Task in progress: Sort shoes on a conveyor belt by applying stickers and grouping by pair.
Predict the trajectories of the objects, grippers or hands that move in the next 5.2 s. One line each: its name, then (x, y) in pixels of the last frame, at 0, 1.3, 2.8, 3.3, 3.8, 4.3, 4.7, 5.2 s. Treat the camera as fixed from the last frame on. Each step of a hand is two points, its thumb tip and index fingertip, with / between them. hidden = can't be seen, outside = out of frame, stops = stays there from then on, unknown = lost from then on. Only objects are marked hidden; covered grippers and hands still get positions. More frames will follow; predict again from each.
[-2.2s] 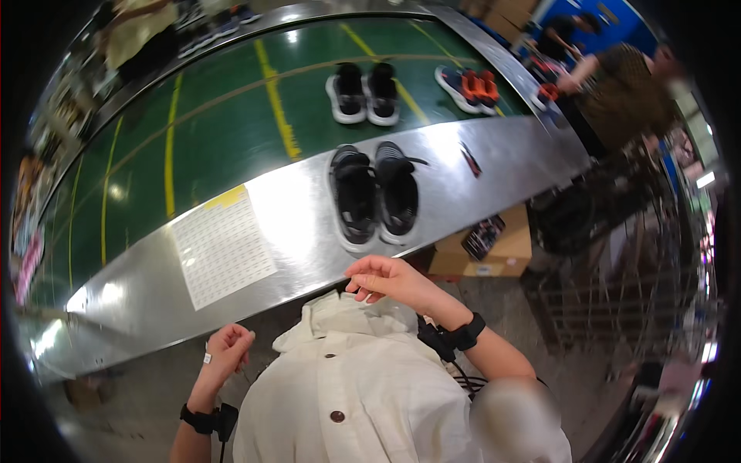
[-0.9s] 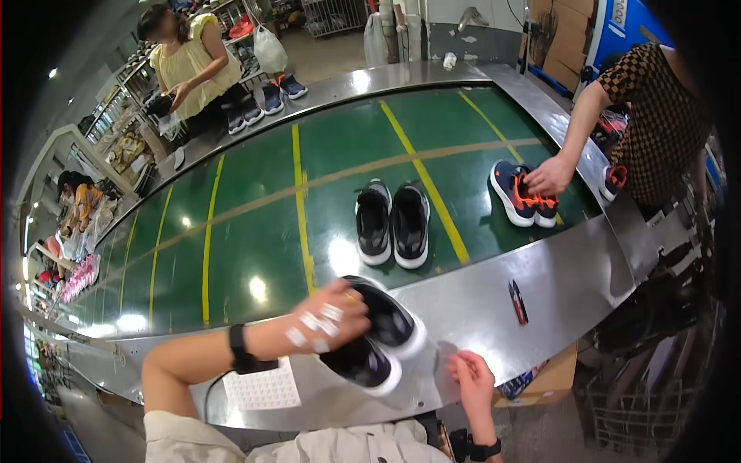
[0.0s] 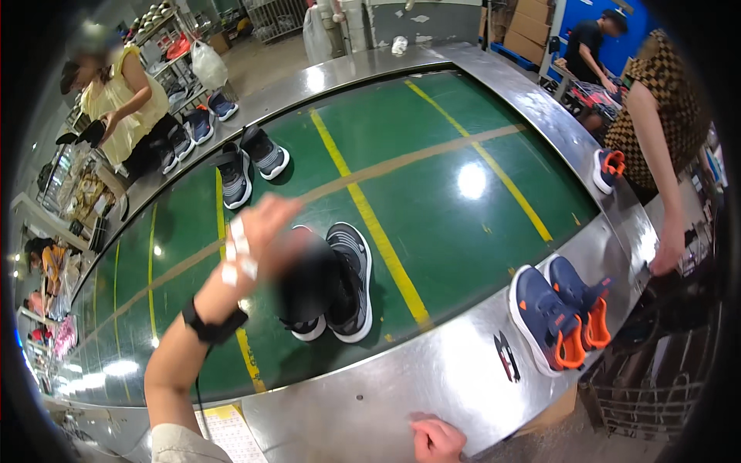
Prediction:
pair of black sneakers: (330, 284) (330, 284) (351, 375) (352, 379) (352, 379) (353, 378) (347, 394) (352, 397)
left hand: (306, 230)/(300, 208) outside (309, 400)/(299, 391) (307, 408)/(302, 402) (308, 410)/(303, 405) (309, 409)/(303, 402) (307, 407)/(295, 389) (343, 401)/(342, 400)
right hand: (423, 426)/(418, 423) outside (326, 414)/(328, 409) (331, 414)/(337, 411) (325, 417)/(334, 410) (325, 412)/(333, 407) (346, 421)/(338, 410) (433, 404)/(431, 400)

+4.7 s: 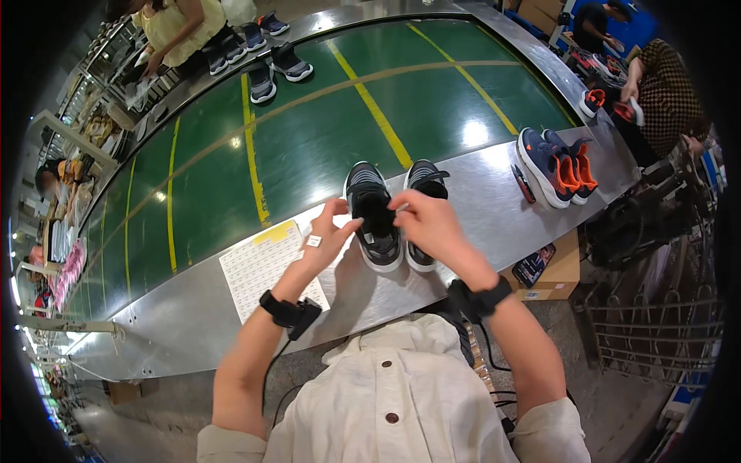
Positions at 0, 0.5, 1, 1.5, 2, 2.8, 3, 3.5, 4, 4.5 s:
pair of black sneakers: (395, 212) (398, 217) (345, 74) (324, 56) stops
pair of navy and orange sneakers: (556, 167) (556, 167) (556, 167) (556, 167) (561, 165) (420, 226) (421, 226) (426, 221) (419, 222) (429, 220)
left hand: (358, 220)/(345, 208) (394, 209)/(393, 208) (337, 54)/(331, 53) (359, 113)/(354, 91) (378, 173)/(384, 150) (404, 215)/(399, 211) (401, 192)/(397, 195) (320, 214)/(317, 206) (282, 248)/(272, 234) (404, 282)/(420, 273)
right hand: (402, 213)/(396, 204) (468, 231)/(465, 228) (482, 247)/(480, 240) (482, 234)/(480, 230) (557, 197)/(568, 192) (413, 277)/(424, 265) (415, 274)/(427, 262) (434, 268)/(444, 256) (431, 258)/(432, 247) (402, 275)/(397, 266)

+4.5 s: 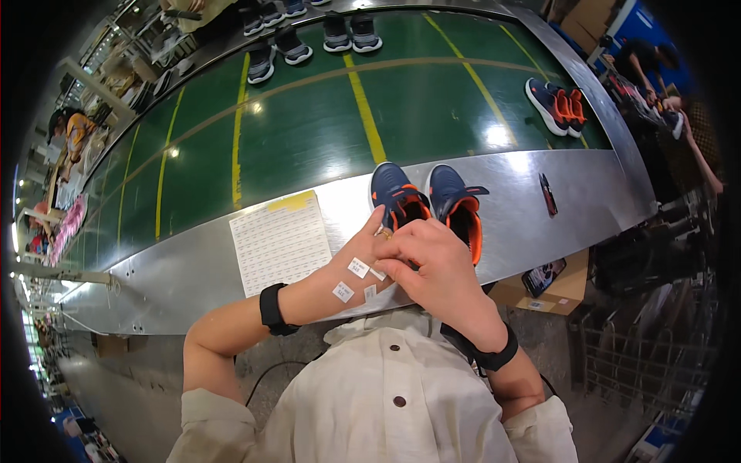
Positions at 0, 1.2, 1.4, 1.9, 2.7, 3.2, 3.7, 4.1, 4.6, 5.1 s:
pair of navy and orange sneakers: (426, 211) (426, 215) (428, 216) (430, 218) (423, 211) (418, 222) (396, 88) (393, 33) stops
pair of navy and orange sneakers: (556, 108) (556, 108) (556, 108) (556, 108) (556, 108) (556, 108) (556, 108) (556, 108) (522, 125) (464, 206)
left hand: (393, 271)/(410, 265) (390, 237)/(381, 226) (392, 237)/(383, 224) (395, 235)/(385, 224) (386, 223)/(376, 214) (424, 225)/(432, 224) (412, 63)/(400, 56) (546, 92)/(541, 81) (543, 149)/(526, 140) (479, 262)/(472, 243)
right hand: (390, 263)/(385, 253) (410, 240)/(417, 236) (410, 239)/(417, 236) (413, 238)/(418, 237) (428, 223)/(431, 219) (482, 255)/(482, 252) (500, 249)/(503, 246) (508, 255)/(511, 248) (505, 240)/(507, 240) (517, 226)/(517, 226)

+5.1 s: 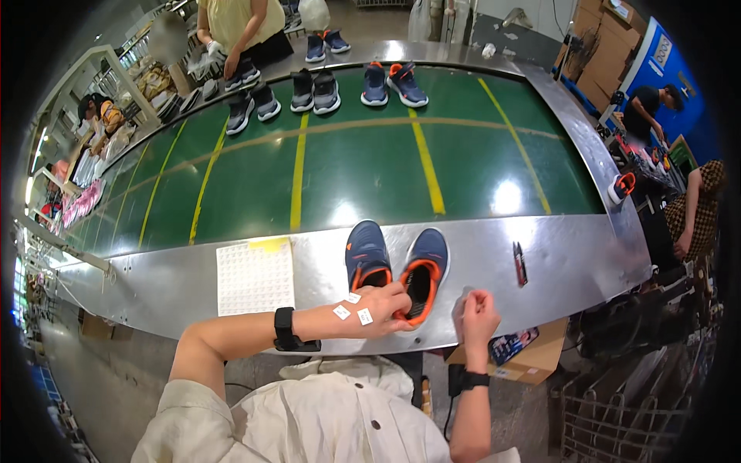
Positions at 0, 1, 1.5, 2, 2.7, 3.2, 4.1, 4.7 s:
pair of navy and orange sneakers: (397, 272) (390, 279) (394, 278) (401, 274) (402, 274) (406, 273) (410, 274) (414, 275)
left hand: (407, 330)/(405, 310) (352, 357)/(361, 349) (372, 284)/(354, 265) (360, 281)/(355, 270) (362, 286)/(357, 271) (379, 279)/(378, 251) (400, 228)/(396, 230) (455, 265)/(449, 251)
right hand: (473, 296)/(474, 295) (346, 340)/(347, 337) (388, 290)/(393, 289) (378, 292)/(385, 292) (375, 293)/(381, 295) (384, 289)/(386, 280) (371, 317)/(374, 309) (376, 317)/(376, 307)

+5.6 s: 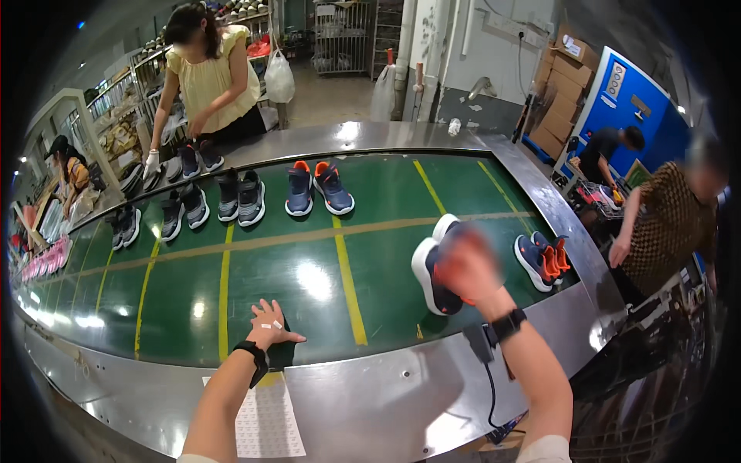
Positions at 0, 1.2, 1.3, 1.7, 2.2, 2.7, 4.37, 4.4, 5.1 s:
pair of navy and orange sneakers: (454, 264) (378, 181) stops
navy and orange sneaker: (533, 263) (525, 268) (528, 265) (461, 276) (391, 388) (386, 389) (419, 386) (420, 386) (406, 407)
navy and orange sneaker: (553, 256) (544, 254) (548, 252) (487, 265) (432, 394) (427, 397) (473, 398) (474, 398) (487, 425)
left hand: (303, 342)/(270, 301) (287, 349)/(259, 318) (290, 345)/(264, 316) (353, 324)/(333, 298) (414, 381)/(409, 364) (400, 373)/(395, 363) (426, 340)/(417, 339) (426, 340)/(417, 339) (413, 366)/(409, 368)
right hand: (449, 244)/(445, 237) (538, 298)/(538, 267) (538, 283)/(540, 262) (487, 312)/(490, 295) (410, 426)/(417, 414) (397, 431)/(404, 411) (436, 428)/(446, 409) (436, 428)/(446, 409) (442, 443)/(446, 427)

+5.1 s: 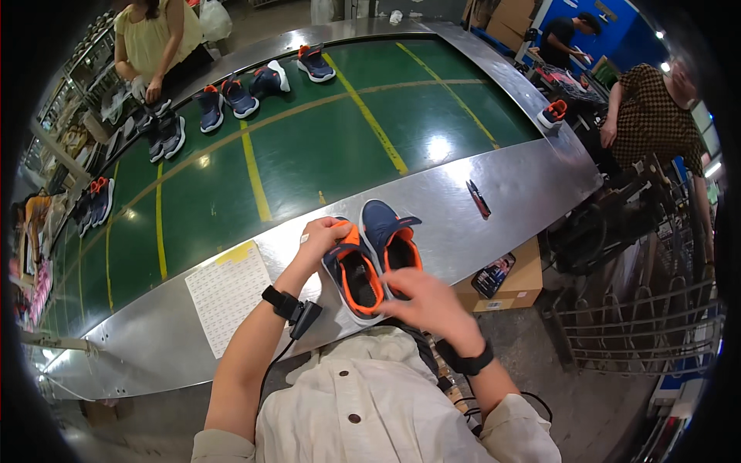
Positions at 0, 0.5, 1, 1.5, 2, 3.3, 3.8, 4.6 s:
navy and orange sneaker: (353, 272) (357, 273) (355, 312) (367, 317) (380, 313) (395, 213) stops
navy and orange sneaker: (391, 244) (391, 244) (391, 244) (391, 244) (391, 244) (431, 238) (430, 238) (451, 228)
red and black thread snips: (477, 199) (481, 195) (446, 260) (431, 275) (439, 274) (455, 232) (458, 231) (494, 233)
left hand: (350, 224)/(349, 229) (357, 228)/(355, 230) (379, 253)/(371, 236) (402, 260)/(390, 237) (410, 257)/(398, 234) (431, 208)/(421, 203) (432, 202)/(416, 199) (464, 212)/(466, 198)
right hand: (386, 300)/(389, 282) (482, 201)/(490, 203) (449, 276)/(444, 240) (429, 297)/(421, 254) (442, 290)/(434, 259) (438, 243)/(446, 229) (441, 244)/(448, 232) (488, 238)/(491, 231)

